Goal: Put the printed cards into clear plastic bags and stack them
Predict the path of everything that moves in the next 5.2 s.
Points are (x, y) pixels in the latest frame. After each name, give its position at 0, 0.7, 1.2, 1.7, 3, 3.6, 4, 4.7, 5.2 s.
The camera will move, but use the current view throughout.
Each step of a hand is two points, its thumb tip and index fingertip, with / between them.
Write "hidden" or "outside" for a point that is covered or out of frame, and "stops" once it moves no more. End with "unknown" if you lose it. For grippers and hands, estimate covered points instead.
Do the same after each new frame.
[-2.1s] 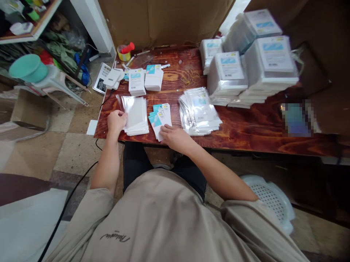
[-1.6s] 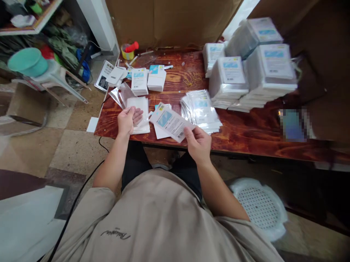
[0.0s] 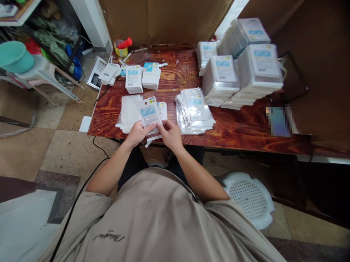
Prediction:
printed card: (150, 115) (152, 115) (157, 112) (194, 105) (196, 106) (196, 106) (196, 106) (196, 106) hidden
clear plastic bag: (149, 114) (151, 115) (157, 113) (194, 107) (196, 108) (196, 108) (196, 108) (196, 108) hidden
printed card: hidden hidden hidden (161, 120) (163, 120) (169, 131) (162, 129) (154, 123) (195, 105)
clear plastic bag: (130, 111) (130, 111) (130, 111) (130, 111) (133, 116) (135, 115) (135, 116) (152, 122) (195, 107)
left hand: (157, 126)/(156, 122) (154, 130)/(152, 131) (156, 129)/(153, 136) (130, 135)/(129, 141) (136, 118)/(135, 121) (149, 117)/(148, 122) (150, 121)/(149, 123) (165, 134)/(164, 134) (132, 114)/(121, 110)
right hand: (157, 125)/(159, 125) (154, 128)/(158, 121) (156, 134)/(162, 119) (201, 111)/(209, 108) (174, 127)/(171, 126) (180, 132)/(182, 137) (172, 137)/(170, 139) (166, 135)/(170, 135) (199, 113)/(204, 112)

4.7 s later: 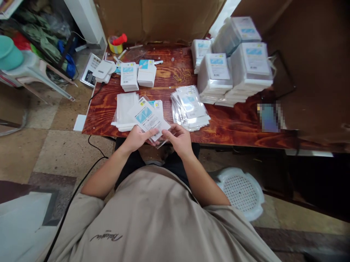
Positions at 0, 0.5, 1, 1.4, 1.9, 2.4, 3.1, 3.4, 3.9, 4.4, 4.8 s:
printed card: (149, 119) (190, 102) (191, 101) (191, 101) (191, 101) (191, 101) (191, 101) (191, 101) (191, 101) hidden hidden
clear plastic bag: (148, 119) (190, 104) (191, 103) (191, 103) (191, 103) (191, 103) (191, 103) (191, 103) (191, 103) hidden hidden
printed card: hidden (157, 121) (156, 118) (157, 119) (174, 112) (156, 126) (155, 117) (158, 119) (155, 115) (191, 100) (192, 101)
clear plastic bag: (126, 109) (126, 109) (127, 107) (129, 106) (117, 87) (127, 102) (132, 106) (158, 116) (155, 115) (191, 102) (192, 104)
left hand: (160, 131)/(160, 130) (127, 112)/(116, 107) (119, 107)/(118, 110) (120, 104)/(121, 109) (116, 97)/(119, 99) (134, 102)/(132, 108) (151, 116)/(148, 113) (159, 126)/(157, 122) (156, 120)/(156, 122) (127, 109)/(116, 105) (119, 104)/(120, 110)
right hand: (161, 131)/(166, 132) (194, 110)/(199, 108) (158, 135)/(157, 134) (156, 138)/(157, 137) (181, 122)/(178, 121) (167, 125)/(165, 126) (162, 131)/(162, 128) (167, 134)/(169, 120) (161, 132)/(166, 132) (201, 110)/(208, 105) (153, 139)/(153, 133)

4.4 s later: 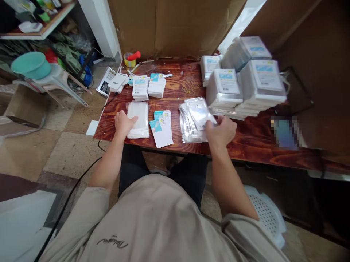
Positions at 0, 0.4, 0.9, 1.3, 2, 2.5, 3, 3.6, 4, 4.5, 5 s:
printed card: (164, 129) (163, 126) (164, 128) (165, 139) (163, 127) (202, 114) stops
clear plastic bag: (138, 118) (138, 115) (130, 110) (140, 112) (163, 126) (202, 115) stops
printed card: hidden hidden hidden hidden hidden (165, 129) (165, 129) (165, 129) (165, 127) (177, 123) (181, 127)
left hand: (137, 117)/(127, 113) (130, 113)/(130, 118) (134, 110)/(132, 115) (146, 114)/(144, 118) (166, 132)/(164, 129) (151, 123)/(147, 120) (134, 120)/(124, 114) (135, 120)/(128, 116) (131, 115)/(130, 115) (140, 111)/(138, 116) (130, 112)/(131, 116)
right hand: (210, 122)/(217, 118) (160, 148)/(160, 142) (165, 147)/(164, 148) (177, 137)/(175, 139) (168, 144)/(176, 136) (204, 120)/(208, 116) (197, 120)/(207, 113) (198, 129)/(197, 123) (162, 147)/(160, 141) (186, 133)/(183, 128) (192, 134)/(188, 132)

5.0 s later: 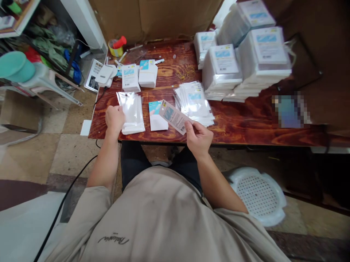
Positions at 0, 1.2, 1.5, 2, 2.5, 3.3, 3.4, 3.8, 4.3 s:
printed card: (175, 117) (166, 124) (158, 121) (155, 118) (177, 103) (194, 99) stops
clear plastic bag: (130, 110) (130, 109) (130, 112) (154, 117) (177, 106) (195, 101) stops
printed card: hidden hidden hidden hidden (158, 111) (158, 114) (157, 115) (157, 118) (165, 121)
clear plastic bag: hidden hidden hidden (131, 112) (131, 112) (130, 111) (129, 112) (120, 104) (132, 107)
left hand: (121, 107)/(123, 111) (147, 116)/(141, 116) (151, 119)/(146, 115) (160, 125)/(157, 124) (169, 127)/(166, 124) (122, 110)/(122, 113) (119, 108)/(121, 111) (124, 101)/(123, 107) (140, 104)/(140, 108)
right hand: (187, 123)/(183, 121) (181, 122)/(178, 125) (174, 126)/(173, 128) (163, 130)/(171, 125) (188, 111)/(193, 105) (159, 131)/(161, 128) (161, 129)/(161, 129) (165, 127)/(165, 128) (176, 120)/(176, 123)

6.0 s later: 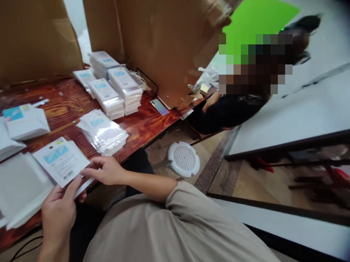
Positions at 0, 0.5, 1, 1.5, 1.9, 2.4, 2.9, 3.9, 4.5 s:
printed card: (62, 161) (101, 121) (99, 128) stops
clear plastic bag: (62, 162) (102, 123) (99, 131) stops
printed card: hidden (73, 163) (71, 162) (71, 163) (77, 163) (83, 163) (60, 192) (43, 188) (33, 190)
clear plastic bag: (21, 186) (21, 186) (18, 185) outside outside (8, 180) outside outside (29, 192)
left hand: (82, 177)/(80, 174) (26, 187)/outside (5, 197)/(2, 204) outside (13, 191)/outside outside outside/(9, 187) (16, 197)/(23, 192) (55, 192)/(64, 185)
right hand: (79, 174)/(85, 172) (108, 130)/(111, 118) (83, 182)/(80, 172) (86, 170)/(84, 171) (88, 160)/(90, 161) (91, 160)/(94, 161) (73, 179)/(79, 178) (69, 177)/(78, 177) (71, 188)/(80, 167)

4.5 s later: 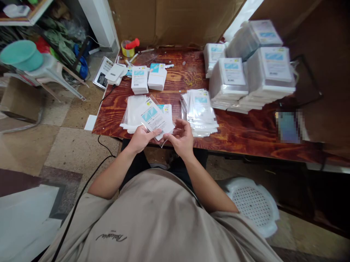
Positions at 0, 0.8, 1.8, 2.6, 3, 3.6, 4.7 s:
printed card: (155, 119) (203, 105) (203, 105) (203, 105) hidden hidden hidden
clear plastic bag: (153, 119) (203, 107) (203, 107) (203, 107) hidden hidden hidden
printed card: hidden (164, 118) (166, 126) (157, 113) (200, 102) (203, 105) (203, 105)
clear plastic bag: (134, 113) (138, 110) (143, 99) (157, 113) (200, 103) (202, 107) (202, 107)
printed card: hidden hidden hidden hidden (166, 119) (165, 118) (163, 126)
clear plastic bag: hidden hidden hidden (141, 112) (141, 112) (141, 109) (157, 112)
left hand: (162, 130)/(161, 129) (135, 114)/(128, 111) (145, 104)/(143, 109) (165, 126)/(162, 124) (139, 112)/(131, 108) (128, 108)/(128, 113) (156, 115)/(153, 115)
right hand: (164, 134)/(174, 125) (171, 125)/(172, 118) (178, 128)/(174, 129) (163, 131)/(171, 126) (206, 110)/(209, 107) (165, 133)/(165, 132) (168, 140)/(168, 135)

